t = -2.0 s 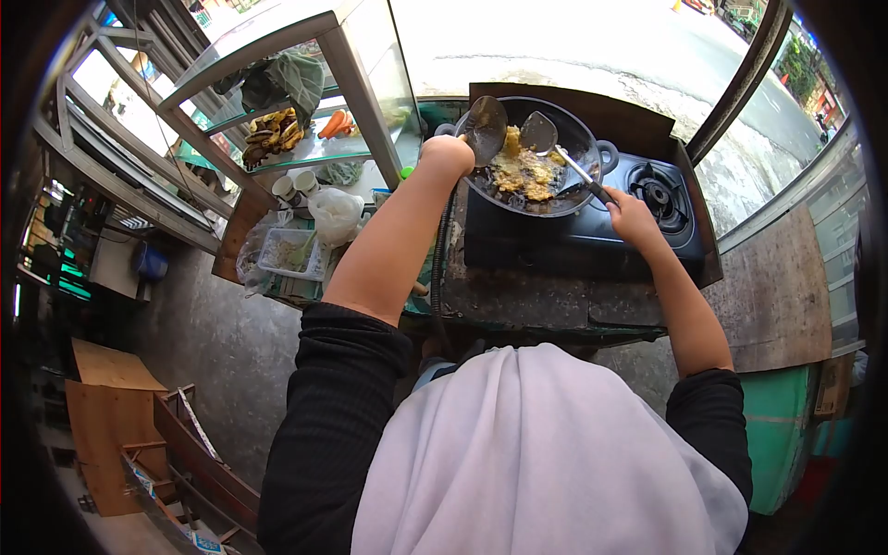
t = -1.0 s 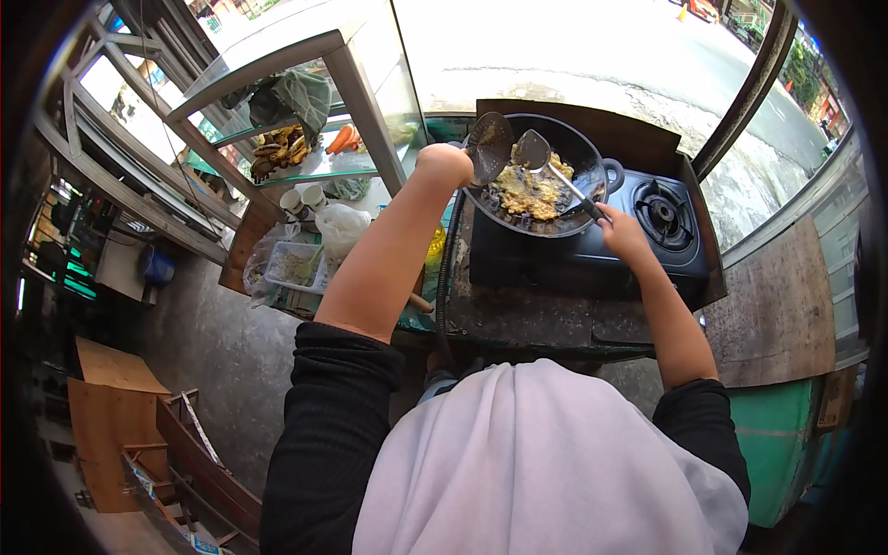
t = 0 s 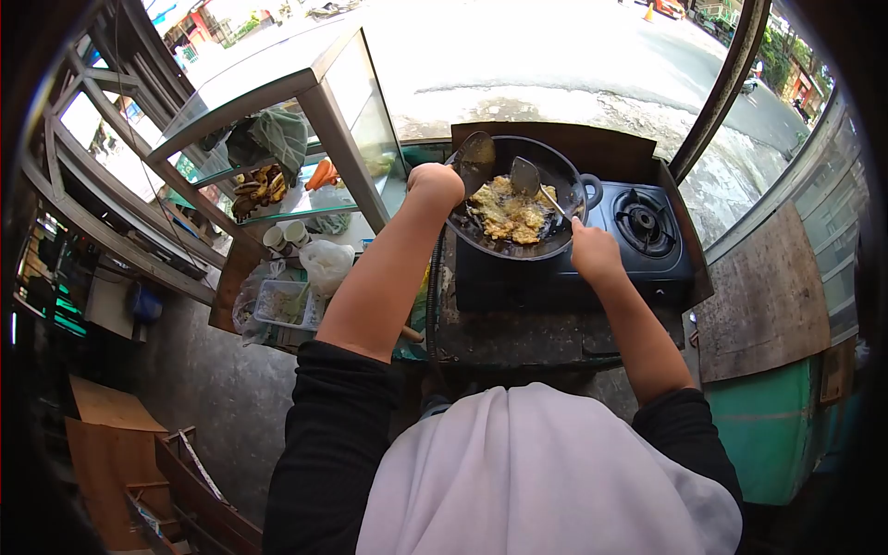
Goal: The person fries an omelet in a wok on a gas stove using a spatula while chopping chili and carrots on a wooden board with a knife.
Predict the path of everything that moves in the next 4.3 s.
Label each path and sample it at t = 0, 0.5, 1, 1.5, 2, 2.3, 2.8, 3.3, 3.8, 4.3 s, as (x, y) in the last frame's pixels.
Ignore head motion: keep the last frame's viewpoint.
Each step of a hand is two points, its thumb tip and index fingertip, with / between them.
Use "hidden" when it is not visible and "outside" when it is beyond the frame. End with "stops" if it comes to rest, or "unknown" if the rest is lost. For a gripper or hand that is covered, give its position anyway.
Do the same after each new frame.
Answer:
perforated metal skimmer with wooden handle: (473, 161) (479, 163) (481, 152) (478, 148) (477, 178) (473, 179) (486, 181) (474, 182) (465, 184) (441, 157)
metal spatula with black handle: (541, 191) (543, 206) (551, 189) (567, 177) (557, 195) (551, 197) (571, 211) (570, 215) (577, 192) (574, 213)
left hand: (438, 193)/(452, 168) (451, 195)/(450, 184) (441, 188)/(442, 178) (432, 202)/(434, 180) (425, 219)/(432, 201) (422, 221)/(428, 202) (434, 232)/(439, 208) (434, 250)/(434, 226) (432, 262)/(428, 236) (440, 251)/(432, 227)
right hand: (580, 238)/(579, 223) (578, 248)/(577, 237) (585, 251)/(587, 233) (607, 237)/(607, 217) (604, 246)/(602, 227) (604, 253)/(601, 234) (624, 276)/(621, 255) (622, 280)/(620, 258) (627, 255)/(625, 235) (613, 258)/(611, 242)

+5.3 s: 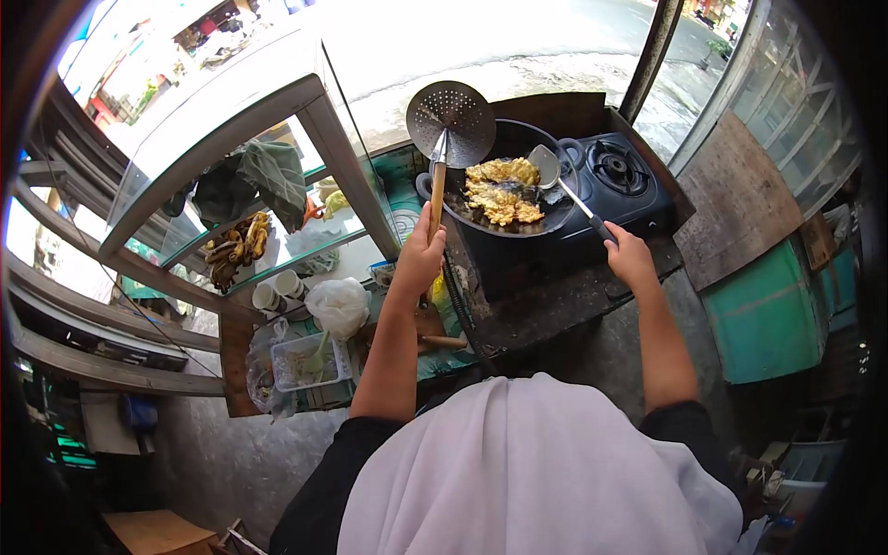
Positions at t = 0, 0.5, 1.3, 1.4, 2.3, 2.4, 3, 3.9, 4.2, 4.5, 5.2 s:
metal spatula with black handle: (566, 190) (561, 186) (537, 206) (537, 201) (551, 201) (543, 201) (523, 215) (501, 208) (514, 196) (544, 180) (544, 212)
golden fried omelet: (502, 190) (496, 195) (488, 189) (489, 189) (492, 182) (492, 185) (487, 179) (496, 178) (481, 191) stops
left hand: (444, 230)/(428, 203) (431, 235)/(424, 208) (422, 222)/(415, 195) (426, 221)/(418, 194) (422, 230)/(416, 201) (421, 233)/(415, 199) (414, 233)/(409, 199) (417, 233)/(412, 197) (415, 232)/(410, 198) stops
right hand: (608, 243)/(609, 223) (606, 254)/(606, 229) (594, 266)/(589, 241) (592, 260)/(587, 236) (593, 260)/(593, 237) (584, 257)/(584, 236) (587, 245)/(583, 232) (574, 234)/(567, 226) (576, 237)/(573, 221) (598, 234)/(596, 215) (582, 242)/(584, 227)

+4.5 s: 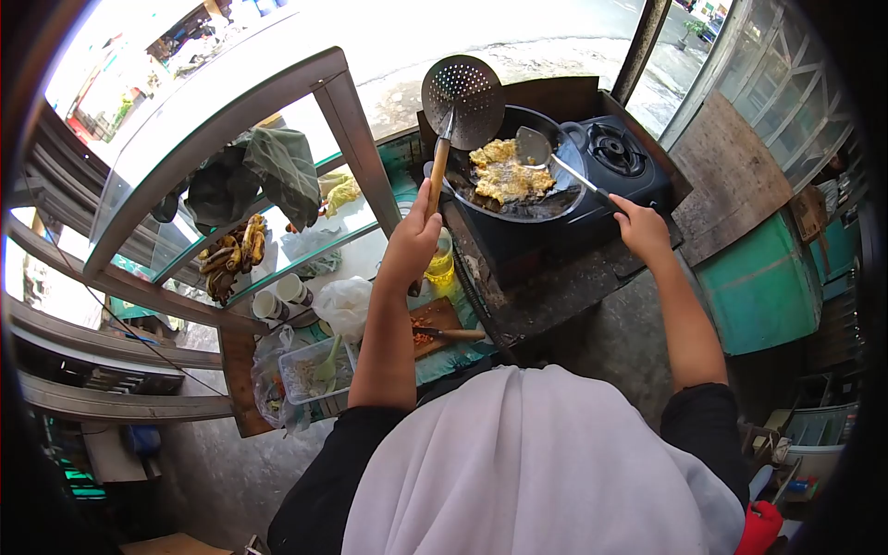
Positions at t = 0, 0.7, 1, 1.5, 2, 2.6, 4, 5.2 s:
perforated metal skimmer with wooden handle: (459, 111) (458, 112) (460, 109) (462, 103) (458, 101) (459, 102) (458, 134) (477, 139)
metal spatula with black handle: (562, 164) (562, 195) (557, 180) (537, 173) (518, 172) (541, 176) (507, 175) (529, 175)
left hand: (438, 218)/(427, 185) (439, 216)/(428, 181) (440, 215)/(430, 180) (445, 210)/(433, 176) (445, 210)/(431, 177) (442, 212)/(428, 179) (427, 183)/(425, 162) (446, 183)/(441, 176)
right hand: (618, 215)/(614, 196) (602, 224)/(601, 209) (603, 218)/(604, 201) (594, 227)/(589, 201) (576, 231)/(569, 204) (595, 232)/(588, 208) (564, 224)/(561, 207) (577, 216)/(576, 199)

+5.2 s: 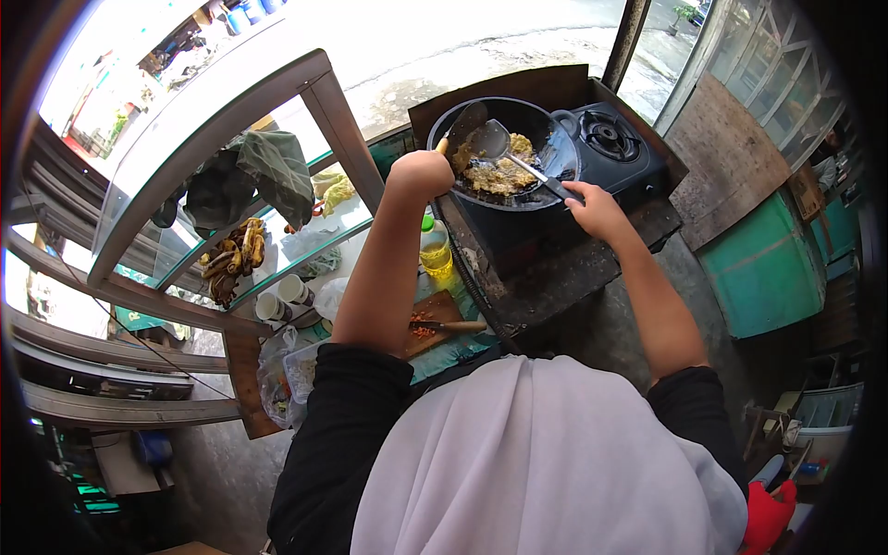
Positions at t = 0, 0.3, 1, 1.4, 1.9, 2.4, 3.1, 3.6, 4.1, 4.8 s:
perforated metal skimmer with wooden handle: (465, 130) (445, 121) (447, 129) (456, 126) (459, 125) (456, 113) (476, 133) (478, 131) (468, 135) (477, 143)
metal spatula with black handle: (519, 162) (508, 167) (515, 146) (516, 146) (525, 161) (532, 139) (553, 143) (543, 153) (538, 163) (543, 151)
left hand: (436, 175)/(432, 169) (417, 164)/(413, 165) (417, 171)/(414, 158) (433, 167)/(429, 168) (437, 168)/(435, 171) (429, 148)/(423, 142) (449, 173)/(443, 166) (451, 175)/(446, 168) (441, 175)/(438, 172) (449, 183)/(446, 177)
right hand: (569, 201)/(568, 184) (554, 208)/(551, 189) (568, 193)/(558, 174) (569, 188)/(557, 170) (572, 193)/(568, 178) (587, 193)/(584, 174) (596, 195)/(593, 178) (586, 197)/(585, 179) (588, 213)/(587, 195) (587, 201)/(584, 182)

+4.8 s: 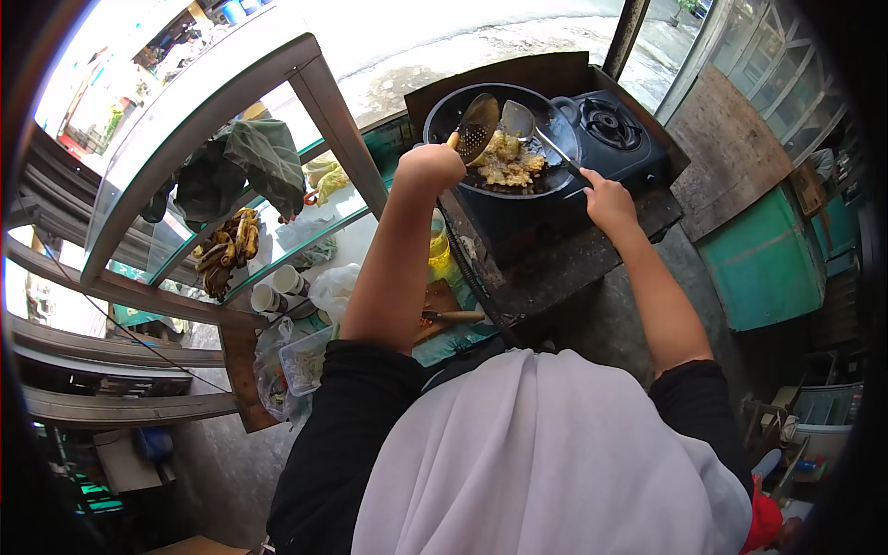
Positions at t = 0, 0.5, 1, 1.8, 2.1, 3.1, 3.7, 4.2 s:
perforated metal skimmer with wooden handle: (475, 129) (473, 129) (491, 111) (451, 110) (468, 120) (456, 119) (479, 144) (494, 139)
metal spatula with black handle: (542, 137) (532, 144) (552, 139) (542, 128) (559, 130) (559, 138) (561, 168) (556, 160)
left hand: (446, 170)/(442, 164) (445, 167)/(441, 169) (462, 149)/(457, 147) (414, 158)/(414, 145) (428, 162)/(429, 152) (417, 171)/(422, 148) (429, 208)/(436, 176) (448, 188)/(464, 159)
right hand: (589, 189)/(586, 170) (578, 161)/(574, 152) (610, 166)/(603, 157) (606, 178)/(600, 158) (614, 178)/(610, 161) (614, 178)/(610, 160) (608, 181)/(605, 180) (606, 130)/(603, 130)

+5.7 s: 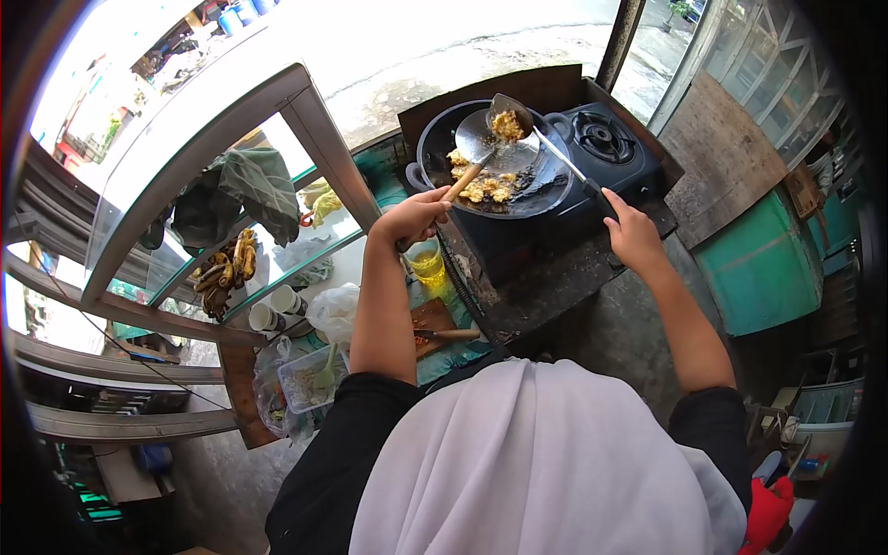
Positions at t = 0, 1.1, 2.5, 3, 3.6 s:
perforated metal skimmer with wooden handle: (480, 143) (454, 137) (456, 133) (459, 131) (455, 121)
metal spatula with black handle: (547, 144) (545, 186) (559, 155) (535, 186) (548, 185)
golden fried omelet: (486, 183) (481, 181) (491, 176) (479, 177) (490, 166)
small browned omelet piece: (506, 126) (460, 125) (461, 118) (464, 117) (459, 109)
left hand: (449, 206)/(455, 188) (427, 209)/(426, 190) (432, 210)/(429, 190) (438, 210)/(432, 189) (435, 200)/(430, 180)
right hand: (610, 220)/(609, 189) (603, 244)/(598, 227) (614, 191)/(605, 172) (590, 212)/(584, 204) (594, 226)/(588, 215)

